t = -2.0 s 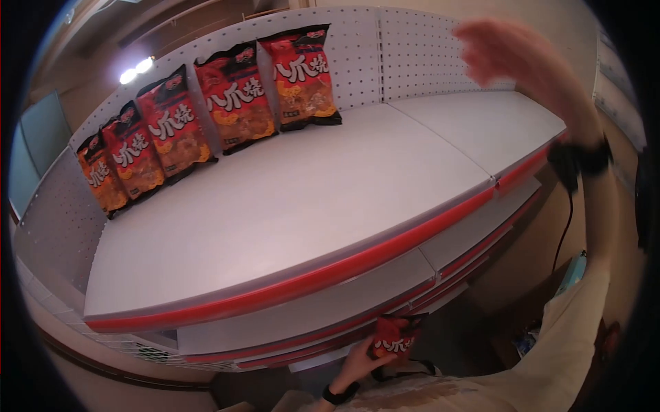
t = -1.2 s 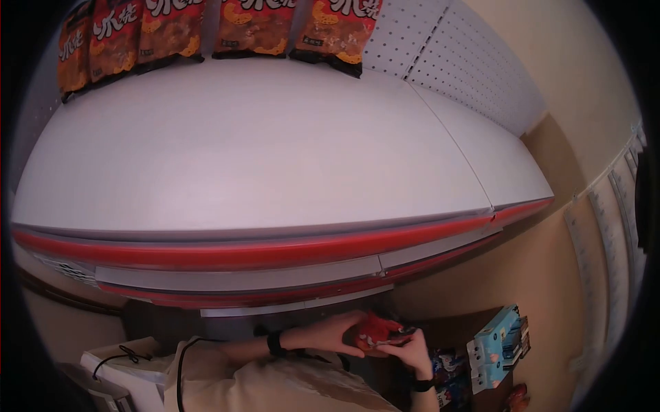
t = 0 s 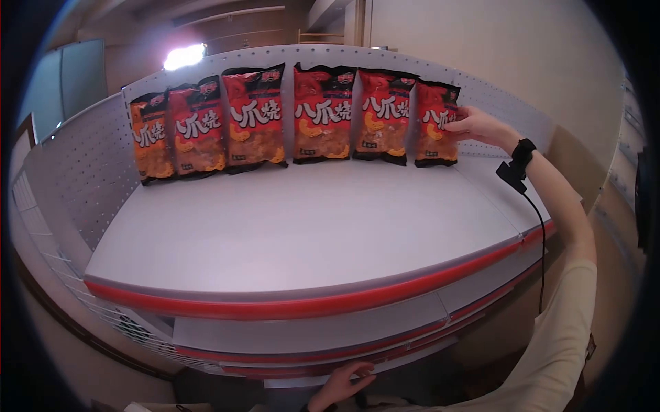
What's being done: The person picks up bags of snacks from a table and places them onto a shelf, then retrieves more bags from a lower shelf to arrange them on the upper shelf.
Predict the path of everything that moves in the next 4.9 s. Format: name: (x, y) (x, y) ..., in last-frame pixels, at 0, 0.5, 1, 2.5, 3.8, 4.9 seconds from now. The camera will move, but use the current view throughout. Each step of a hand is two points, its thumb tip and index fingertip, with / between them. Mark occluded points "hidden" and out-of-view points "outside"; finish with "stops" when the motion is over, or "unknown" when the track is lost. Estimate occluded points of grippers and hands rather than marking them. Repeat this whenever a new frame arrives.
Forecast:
red snack bag: hidden hidden hidden hidden (563, 399) outside
left hand: (372, 378)/(372, 365) (360, 383)/(358, 371) (355, 389)/(354, 378) outside unknown
right hand: (446, 125)/(441, 117) (443, 118)/(440, 118) (507, 117)/(504, 117) outside unknown

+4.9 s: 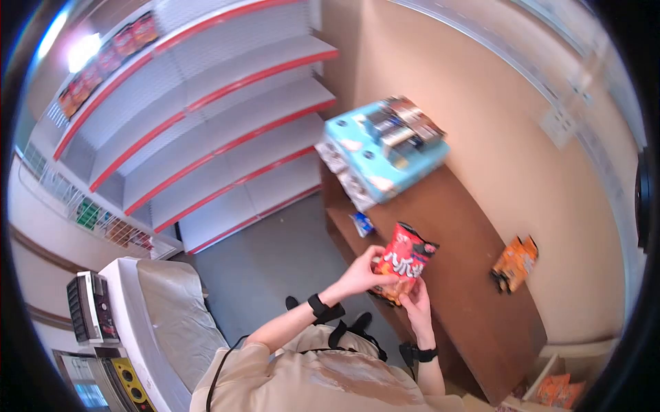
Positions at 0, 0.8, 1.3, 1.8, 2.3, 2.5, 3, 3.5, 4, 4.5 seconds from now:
red snack bag: (390, 293) (254, 212) (234, 117) outside outside (189, 1) (182, 3) (175, 5) stops
red snack bag: (405, 260) (205, 201) (177, 150) (173, 132) (165, 140) (164, 148) (161, 148) (166, 141) (193, 126) (206, 106)
left hand: (396, 278)/(388, 253) (219, 216)/(217, 208) (188, 168)/(185, 163) (183, 150)/(185, 144) (174, 156)/(175, 152) (174, 163)/(174, 159) (170, 162)/(170, 158) (173, 155)/(173, 151) (196, 143)/(201, 134) (197, 141)/(204, 134)
right hand: (398, 296)/(413, 272) (241, 214)/(244, 207) (226, 119)/(230, 107) outside outside (186, 0)/outside (181, 1)/outside outside (220, 118)/(224, 105) (206, 120)/(219, 114)

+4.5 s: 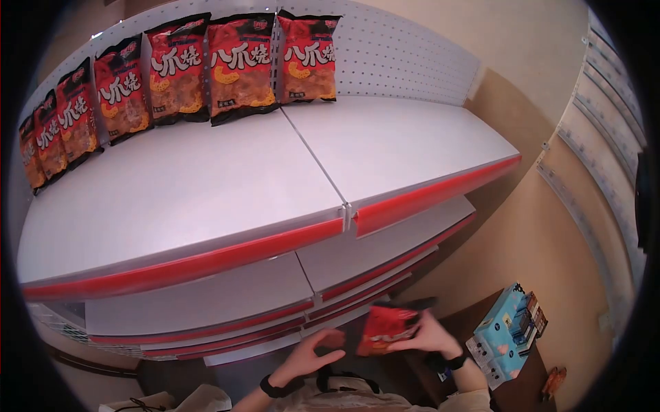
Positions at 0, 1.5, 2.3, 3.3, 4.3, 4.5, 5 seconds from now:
red snack bag: (391, 329) (369, 57) (364, 63) stops
left hand: (343, 353)/(342, 335) (314, 348)/(307, 339) (295, 359)/(290, 351) (370, 380)/(368, 373) (490, 396)/(490, 393) (497, 388)/(496, 386) (492, 391)/(489, 388)
right hand: (390, 348)/(389, 325) (381, 62)/(380, 66) (438, 53)/(437, 56) (435, 407)/(438, 401) (526, 405)/(527, 406) (541, 386)/(543, 387) (546, 371)/(544, 374)

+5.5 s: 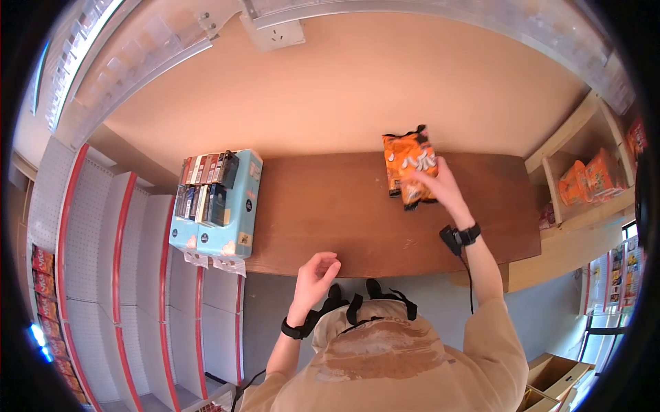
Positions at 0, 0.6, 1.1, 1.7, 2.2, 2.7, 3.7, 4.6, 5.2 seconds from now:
orange snack bag: (416, 168) (352, 249) (316, 282) (279, 311) (219, 336) (197, 356) (168, 336) (169, 334) (156, 301)
orange snack bag: (393, 163) (393, 163) (407, 165) (419, 186) (228, 242) (47, 240) (43, 234) (43, 242) (42, 245)
left hand: (338, 265)/(335, 257) (371, 266)/(343, 242) (339, 291)/(312, 280) (302, 312)/(280, 304) (238, 338)/(223, 329) (209, 354)/(203, 356) (176, 337)/(173, 337) (175, 337)/(169, 336) (161, 313)/(154, 303)
right hand: (413, 172)/(423, 161) (368, 247)/(369, 228) (406, 162)/(417, 154) (419, 190)/(420, 163) (237, 253)/(227, 197) (48, 235)/(44, 215) (44, 227)/(43, 215) (40, 223)/(43, 205) (108, 246)/(101, 240)

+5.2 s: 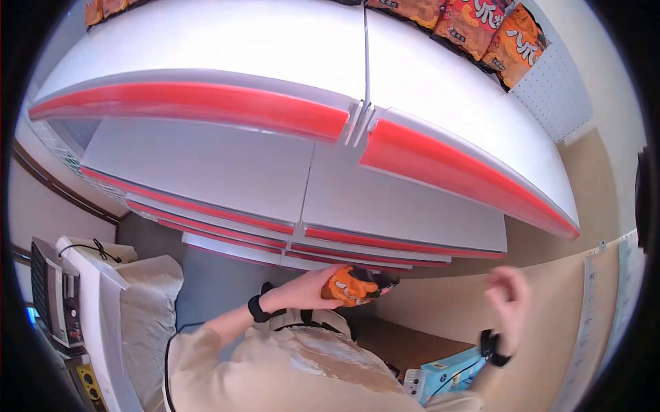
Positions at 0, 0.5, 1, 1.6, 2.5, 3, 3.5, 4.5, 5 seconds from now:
orange snack bag: (356, 285) (410, 297) (590, 130) (529, 74) (524, 95) hidden hidden hidden hidden
left hand: (343, 305)/(345, 267) (391, 317)/(403, 279) (311, 273)/(311, 263) (284, 273)/(281, 266) (279, 293)/(278, 287) (286, 290)/(288, 283) (297, 334)/(300, 328) outside (302, 406)/(303, 403)
right hand: (486, 293)/(495, 273) (396, 313)/(407, 290) (594, 143)/(595, 125) (534, 74)/(533, 72) (582, 102)/(574, 98) (576, 276)/(573, 254) outside outside outside/(390, 405)

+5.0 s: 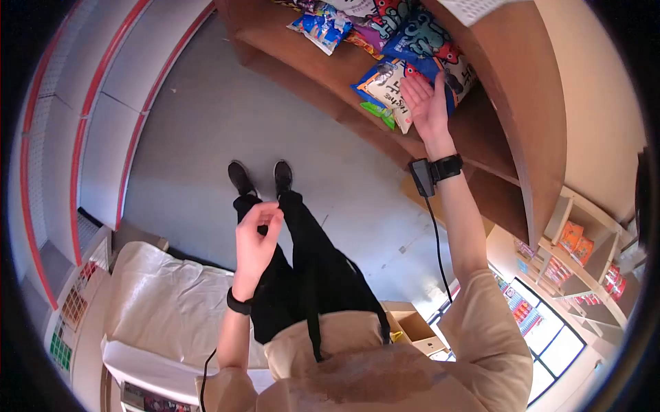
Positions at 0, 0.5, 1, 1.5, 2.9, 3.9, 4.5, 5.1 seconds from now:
large blue and cream chip bag: hidden hidden outside outside (260, 228) (85, 351) hidden hidden
left hand: (278, 214)/(276, 206) (256, 185)/(254, 179) (239, 188)/(238, 181) (230, 193)/(229, 187) (219, 302)/(188, 241) (131, 392)/(105, 369) (129, 359)/(124, 349) (111, 350)/(109, 343)
right hand: (444, 75)/(413, 77) (392, 38)/(363, 43) outside outside (353, 258)/(320, 222) (130, 403)/(99, 366) unknown

